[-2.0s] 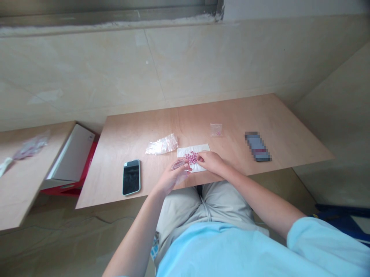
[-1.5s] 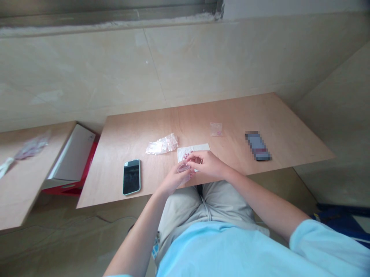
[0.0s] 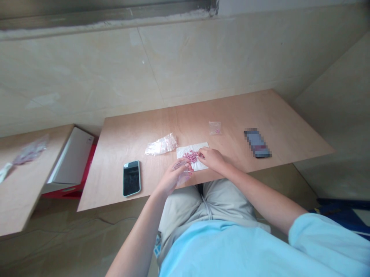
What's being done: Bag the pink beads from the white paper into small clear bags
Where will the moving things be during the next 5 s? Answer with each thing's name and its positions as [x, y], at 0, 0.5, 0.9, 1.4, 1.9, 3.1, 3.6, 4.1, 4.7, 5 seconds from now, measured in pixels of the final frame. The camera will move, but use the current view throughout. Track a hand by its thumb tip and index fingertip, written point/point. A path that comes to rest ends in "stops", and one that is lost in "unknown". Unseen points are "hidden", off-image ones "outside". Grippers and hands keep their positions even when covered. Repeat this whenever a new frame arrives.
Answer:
small clear zip bag: [184, 173] [186, 172] [187, 174] [186, 174] [186, 174] [188, 176] [189, 176] [187, 165] stops
left hand: [189, 165]/[189, 164] [196, 170]/[196, 165] [193, 167]/[193, 165] [192, 167]/[192, 164] [192, 167]/[193, 165] [194, 167]/[196, 166] [189, 163]/[194, 168] [190, 164]/[192, 160] [188, 163]/[187, 161] [183, 162]/[183, 160]
right hand: [199, 156]/[200, 157] [191, 164]/[189, 163] [202, 153]/[200, 153] [200, 160]/[200, 160] [200, 159]/[199, 158] [197, 155]/[197, 157] [190, 165]/[189, 165] [193, 159]/[194, 161] stops

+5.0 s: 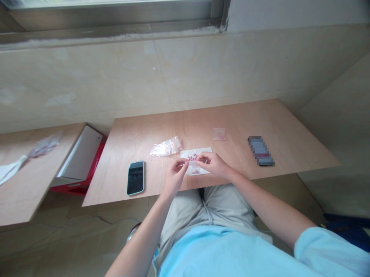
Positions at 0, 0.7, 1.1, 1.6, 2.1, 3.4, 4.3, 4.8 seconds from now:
left hand: [188, 164]/[188, 162] [191, 166]/[192, 166] [193, 167]/[193, 168] [192, 167]/[192, 168] [193, 167]/[193, 168] [190, 166]/[191, 167] [190, 165]/[190, 166] [186, 162]/[187, 164]

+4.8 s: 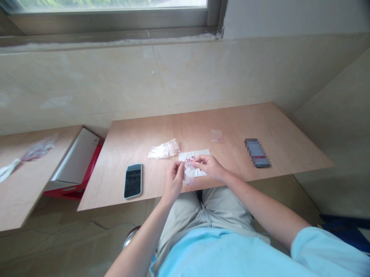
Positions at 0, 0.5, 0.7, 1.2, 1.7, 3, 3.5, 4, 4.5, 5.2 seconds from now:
small clear zip bag: [189, 173] [189, 176] [191, 178] [191, 180] [192, 181] [215, 131] [215, 136] stops
small clear zip bag: hidden hidden hidden hidden hidden hidden hidden [160, 152] [186, 172] [186, 176]
left hand: [184, 164]/[185, 166] [185, 167]/[187, 167] [189, 168]/[189, 167] [188, 169]/[189, 169] [188, 169]/[188, 170] [183, 167]/[178, 159] [168, 161]/[170, 159] [160, 158]/[163, 147] [185, 178]/[186, 169] [185, 179]/[185, 175]
right hand: [192, 164]/[194, 166] [189, 167]/[189, 169] [190, 167]/[191, 170] [190, 170]/[189, 172] [190, 170]/[189, 172] [214, 129]/[214, 132] [223, 132]/[226, 128] [214, 149]/[213, 149] [194, 180]/[185, 171] [194, 182]/[183, 175]

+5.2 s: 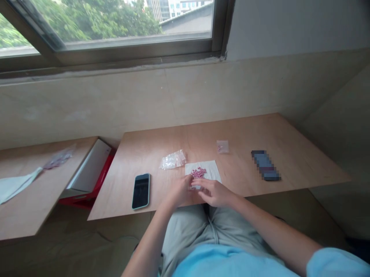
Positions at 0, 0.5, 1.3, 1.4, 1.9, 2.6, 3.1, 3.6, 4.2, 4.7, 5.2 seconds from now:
small clear zip bag: [194, 187] [188, 185] [190, 184] [190, 184] [192, 183] [192, 182] [192, 183] [192, 180] [186, 179] [191, 180] [190, 182]
left hand: [193, 190]/[194, 187] [190, 186]/[189, 181] [192, 185]/[192, 181] [192, 185]/[191, 181] [194, 182]/[193, 179] [195, 183]/[194, 179] [195, 182]/[194, 180] [195, 181]/[194, 178] [187, 169]/[187, 168] [202, 182]/[202, 176] [196, 175]/[195, 172]
right hand: [202, 194]/[192, 186] [203, 176]/[202, 176] [203, 176]/[202, 176] [203, 175]/[203, 176] [201, 173]/[198, 172] [201, 176]/[199, 175] [201, 176]/[198, 175] [196, 175]/[195, 174] [206, 179]/[206, 179] [199, 174]/[196, 173] [206, 179]/[207, 178]

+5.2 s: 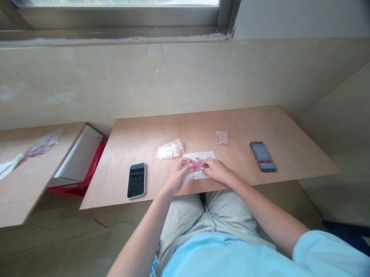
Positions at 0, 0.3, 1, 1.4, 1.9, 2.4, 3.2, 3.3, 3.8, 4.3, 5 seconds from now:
left hand: [194, 165]/[193, 163] [194, 165]/[194, 162] [194, 166]/[194, 163] [194, 166]/[194, 163] [197, 168]/[196, 166] [199, 170]/[198, 167] [194, 164]/[193, 162] [194, 164]/[193, 162] [197, 168]/[195, 166] [200, 170]/[199, 168] [197, 167]/[196, 164]
right hand: [203, 169]/[204, 169] [200, 169]/[201, 168] [197, 170]/[199, 168] [199, 170]/[199, 170] [201, 162]/[200, 162] [206, 158]/[204, 158] [206, 164]/[206, 164] [205, 166]/[206, 163] [207, 160]/[207, 162] [206, 161]/[205, 162] [207, 163]/[203, 161]

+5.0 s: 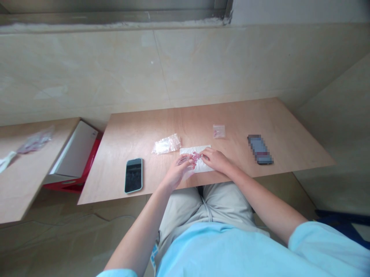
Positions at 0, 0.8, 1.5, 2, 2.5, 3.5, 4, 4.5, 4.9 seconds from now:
left hand: [193, 161]/[192, 158] [198, 165]/[196, 163] [193, 160]/[193, 159] [192, 160]/[192, 159] [200, 168]/[197, 165] [197, 163]/[196, 158] [195, 160]/[197, 161] [195, 161]/[195, 162] [191, 158]/[192, 160]
right hand: [203, 157]/[199, 155] [200, 151]/[198, 151] [203, 158]/[200, 155] [204, 157]/[202, 155] [202, 152]/[201, 152] [196, 162]/[197, 164] [197, 160]/[197, 162] [196, 162]/[197, 164] [198, 158]/[199, 160]

